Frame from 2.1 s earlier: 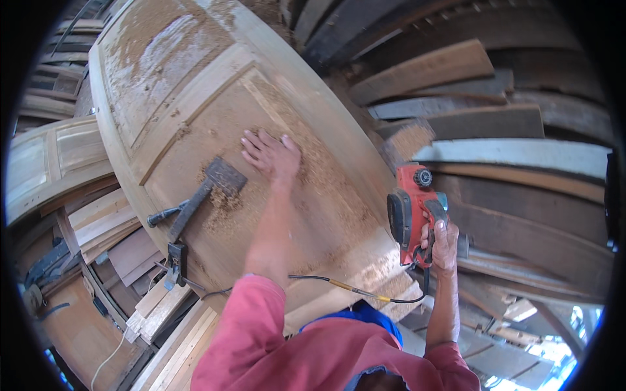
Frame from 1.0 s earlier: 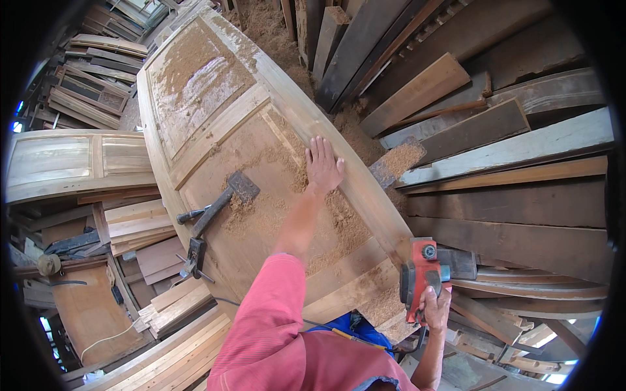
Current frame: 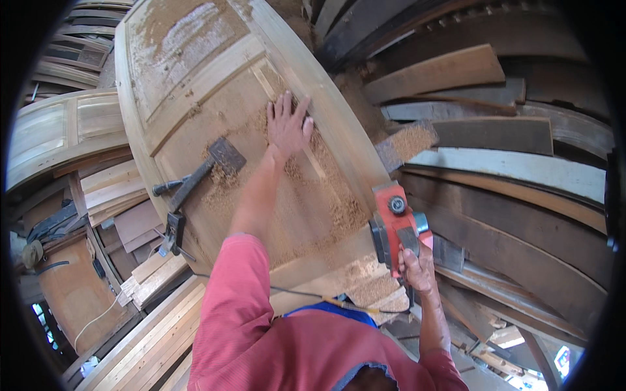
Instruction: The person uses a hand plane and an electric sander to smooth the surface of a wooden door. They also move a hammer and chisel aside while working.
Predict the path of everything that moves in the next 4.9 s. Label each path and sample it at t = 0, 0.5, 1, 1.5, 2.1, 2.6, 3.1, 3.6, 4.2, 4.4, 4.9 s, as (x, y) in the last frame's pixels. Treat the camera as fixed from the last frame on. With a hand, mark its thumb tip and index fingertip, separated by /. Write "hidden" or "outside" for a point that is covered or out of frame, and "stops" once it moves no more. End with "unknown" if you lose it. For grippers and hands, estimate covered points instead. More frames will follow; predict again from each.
red electric planer: (396, 227) (401, 237) (395, 247) (396, 225) (382, 222) (363, 183) (337, 142) (306, 106) (278, 69) (273, 60) (262, 42)
left hand: (309, 120)/(307, 95) (375, 191)/(383, 174) (400, 224)/(392, 215) (346, 161)/(352, 139) (276, 106)/(268, 90) (268, 109)/(253, 95) (271, 110)/(255, 97) (272, 110)/(255, 97) (275, 112)/(257, 99) (276, 113)/(258, 99) unknown
right hand: (408, 247)/(402, 249) (403, 265)/(401, 259) (401, 263)/(399, 263) (404, 250)/(399, 250) (389, 257)/(391, 248) (371, 211)/(375, 207) (342, 150)/(348, 154) (307, 96)/(321, 112) (271, 49)/(286, 66) (266, 39)/(283, 57) (252, 15)/(264, 29)

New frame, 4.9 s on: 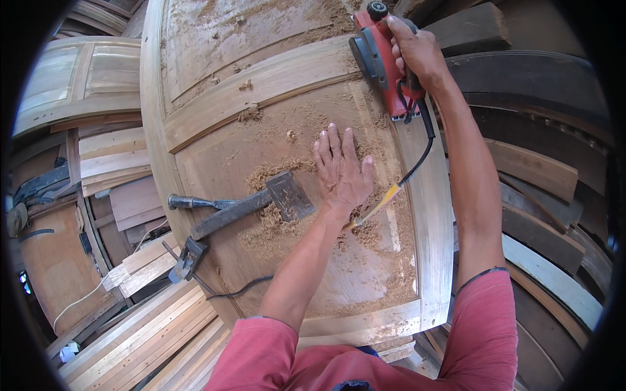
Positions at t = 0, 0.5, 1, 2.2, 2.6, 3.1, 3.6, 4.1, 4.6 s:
red electric planer: (385, 62) (370, 32) (445, 146) (445, 310) (440, 313) (425, 337) (419, 335) stops
right hand: (389, 19)/(392, 45) outside/(366, 4) (472, 129)/(452, 139) (452, 311)/(444, 313) (451, 302)/(442, 304) (436, 327)/(426, 331) (436, 324)/(425, 329) (442, 318)/(433, 323) (445, 317)/(435, 321)

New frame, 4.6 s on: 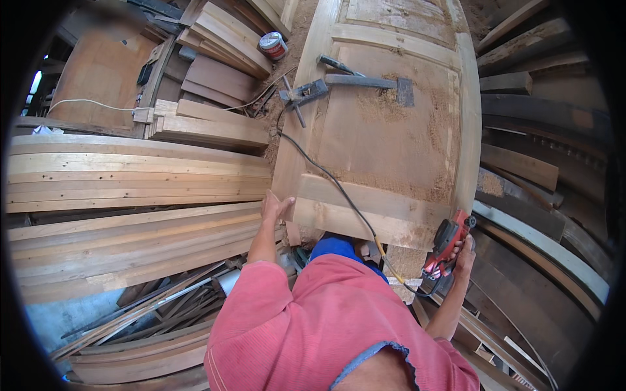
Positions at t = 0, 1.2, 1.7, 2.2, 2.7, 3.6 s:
red electric planer: (448, 243) (416, 156) (415, 157) (414, 158) (410, 147) (410, 147)
left hand: (292, 201)/(271, 193) (288, 193)/(283, 193) (297, 194)/(272, 187) (292, 202)/(278, 191) (288, 209)/(287, 204) (273, 105)/(271, 94)
right hand: (469, 235)/(458, 243) (437, 144)/(426, 153) (431, 140)/(422, 149) (431, 142)/(423, 150) (342, 147)/(365, 146) (323, 150)/(350, 140)

